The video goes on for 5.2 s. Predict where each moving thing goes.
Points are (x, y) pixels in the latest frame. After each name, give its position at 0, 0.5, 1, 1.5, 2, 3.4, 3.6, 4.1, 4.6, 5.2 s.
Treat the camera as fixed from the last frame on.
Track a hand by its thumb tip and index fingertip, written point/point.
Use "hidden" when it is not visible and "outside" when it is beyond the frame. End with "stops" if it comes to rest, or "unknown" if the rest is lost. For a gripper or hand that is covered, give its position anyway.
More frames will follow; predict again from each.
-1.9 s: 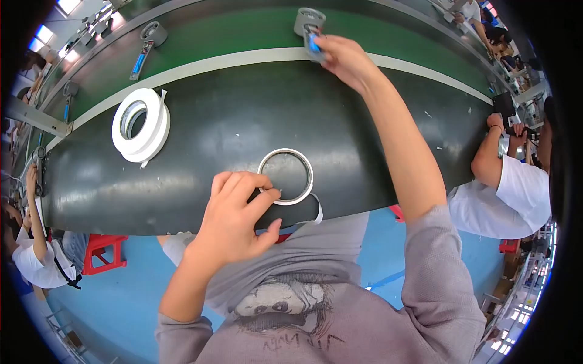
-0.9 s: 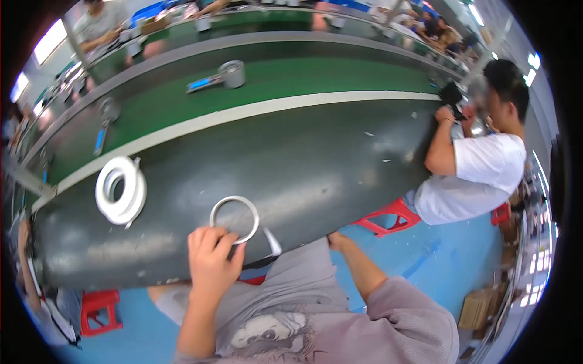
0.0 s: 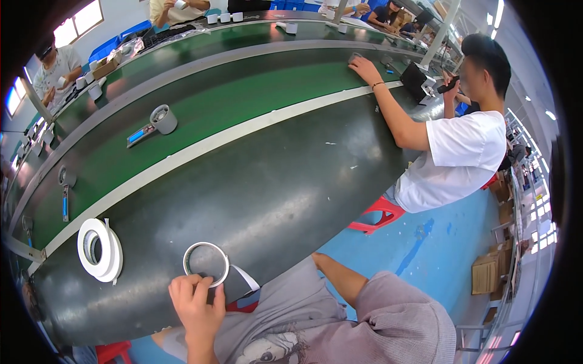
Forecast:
thin, nearly used-up tape roll: (204, 267) (206, 271) (208, 259) (206, 273) (209, 281) (237, 256) stops
gray handheld fan with blue battery: (355, 60) (355, 60) (355, 60) (355, 60) (358, 65) (303, 174) (294, 189) (302, 190) (304, 189) (298, 190)
right hand: (298, 252)/(298, 249) (314, 285)/(307, 291) (266, 302)/(266, 301) (351, 103)/(357, 93) (373, 85)/(382, 74) (305, 199)/(303, 184) (305, 205)/(305, 184) (312, 229)/(307, 219) (301, 236)/(287, 205) (299, 244)/(285, 217)

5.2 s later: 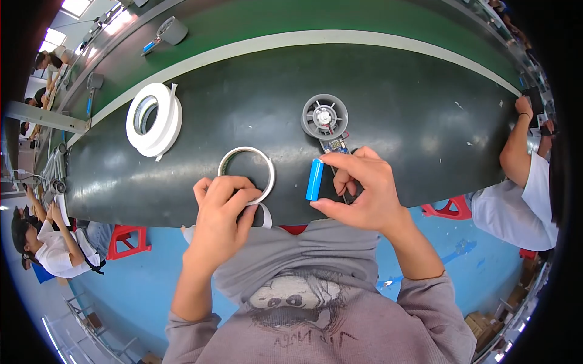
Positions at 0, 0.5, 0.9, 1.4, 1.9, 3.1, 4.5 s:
thin, nearly used-up tape roll: (246, 176) (278, 175) (279, 171) (270, 179) (267, 181) (267, 181) (230, 183)
gray handheld fan with blue battery: (331, 135) (327, 133) (329, 130) (324, 122) (325, 132) (326, 77) outside
left hand: (247, 208)/(256, 193) (273, 211)/(284, 201) (275, 209)/(289, 196) (274, 214)/(281, 194) (332, 128)/(328, 88) (263, 188)/(254, 164) (247, 202)/(240, 205)
right hand: (322, 202)/(321, 161) (318, 204)/(318, 163) (318, 201)/(321, 165) (320, 185)/(328, 149) (343, 199)/(334, 160) (332, 113)/(330, 94) (417, 75)/(422, 65)

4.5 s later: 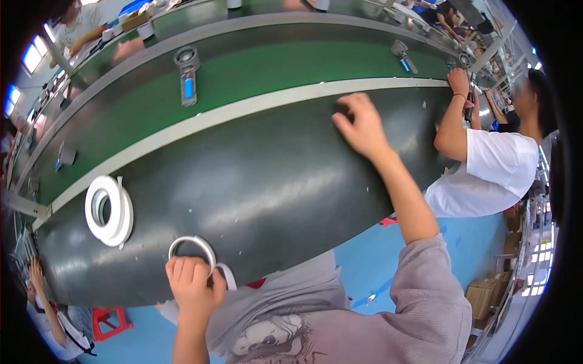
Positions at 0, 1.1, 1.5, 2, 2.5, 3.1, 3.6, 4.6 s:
thin, nearly used-up tape roll: (192, 259) (207, 268) (211, 258) (211, 258) (211, 258) (211, 258) (210, 259) (255, 235)
gray handheld fan with blue battery: (403, 55) (397, 60) (356, 92) (294, 197) (302, 207) (294, 204) (282, 196) (280, 189)
left hand: (212, 272)/(207, 276) (231, 280)/(223, 281) (267, 252)/(256, 220) (298, 206)/(290, 223) (290, 213)/(293, 238) (290, 229)/(279, 240) (228, 278)/(225, 269) (277, 260)/(275, 255)
right hand: (337, 115)/(341, 103) (406, 76)/(405, 81) (378, 127)/(373, 130) (330, 206)/(328, 205) (305, 238)/(302, 228) (297, 244)/(288, 211) (300, 250)/(282, 217) (298, 241)/(283, 201)

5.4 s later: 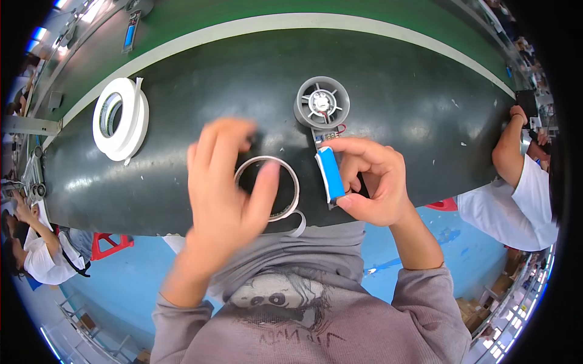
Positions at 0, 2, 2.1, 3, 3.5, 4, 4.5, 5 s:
full white tape roll: (116, 116) (116, 116) (116, 116) (116, 116) (116, 116) (113, 111) (192, 150) (220, 152)
gray handheld fan with blue battery: (326, 127) (325, 39) (321, 21) outside outside stops
left hand: (270, 165)/(256, 129) (264, 194)/(263, 174) (264, 206)/(265, 189) (250, 180)/(252, 174) (264, 273)/(270, 257) (140, 128)/(124, 113) (226, 204)/(207, 177) (241, 206)/(231, 179)
right hand: (337, 203)/(325, 142) (329, 62)/(324, 52) (323, 38)/(319, 34) (340, 112)/(336, 102) (343, 122)/(339, 113) (336, 125)/(334, 114) (279, 186)/(267, 168) (354, 164)/(362, 146)

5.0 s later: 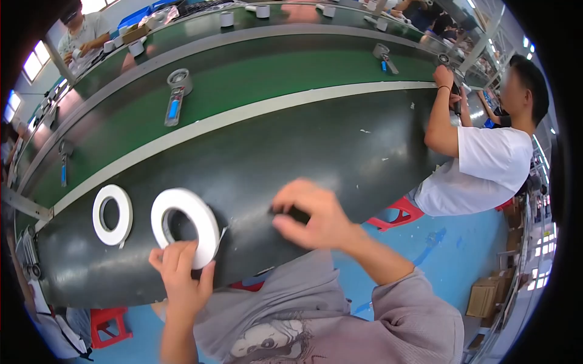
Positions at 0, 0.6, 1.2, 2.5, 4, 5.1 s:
full white tape roll: (184, 228) (193, 258) (207, 250) (241, 236) (261, 211) (258, 217)
gray handheld fan with blue battery: (384, 56) (384, 56) (380, 49) (321, 163) (314, 163) (312, 164)
left hand: (210, 268)/(196, 248) (218, 289)/(203, 278) (234, 281)/(218, 270) (323, 192)/(312, 215) (290, 240)/(290, 211) (283, 257)/(272, 236)
right hand: (282, 214)/(281, 199) (398, 80)/(402, 78) (387, 71)/(382, 71) (332, 208)/(331, 186) (325, 209)/(314, 172) (322, 215)/(307, 179)

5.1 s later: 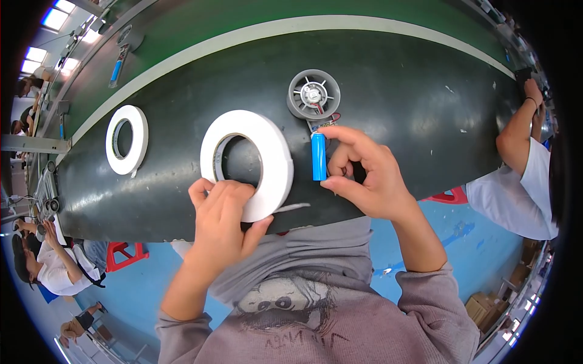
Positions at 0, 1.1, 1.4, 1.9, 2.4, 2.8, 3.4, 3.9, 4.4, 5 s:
full white tape roll: (246, 166) (261, 178) (266, 199) (259, 192) (259, 192) (259, 192) (259, 192) (262, 182) (227, 165) (236, 178)
gray handheld fan with blue battery: (320, 116) (320, 117) (319, 120) (317, 132) (325, 133) (316, 140) (315, 121) outside stops
left hand: (267, 218)/(255, 193) (301, 215)/(284, 197) (298, 234)/(283, 215) (328, 108)/(315, 66) (334, 125)/(333, 78) (335, 124)/(331, 78) (287, 142)/(262, 95) (274, 230)/(263, 212) (256, 208)/(243, 188) (249, 227)/(243, 199)
right hand: (328, 183)/(319, 132) (325, 186)/(323, 142) (344, 170)/(345, 122) (350, 194)/(337, 146) (347, 192)/(335, 160) (355, 182)/(352, 147) (340, 150)/(332, 123) outside (294, 242)/(299, 234) (455, 54)/(468, 51)

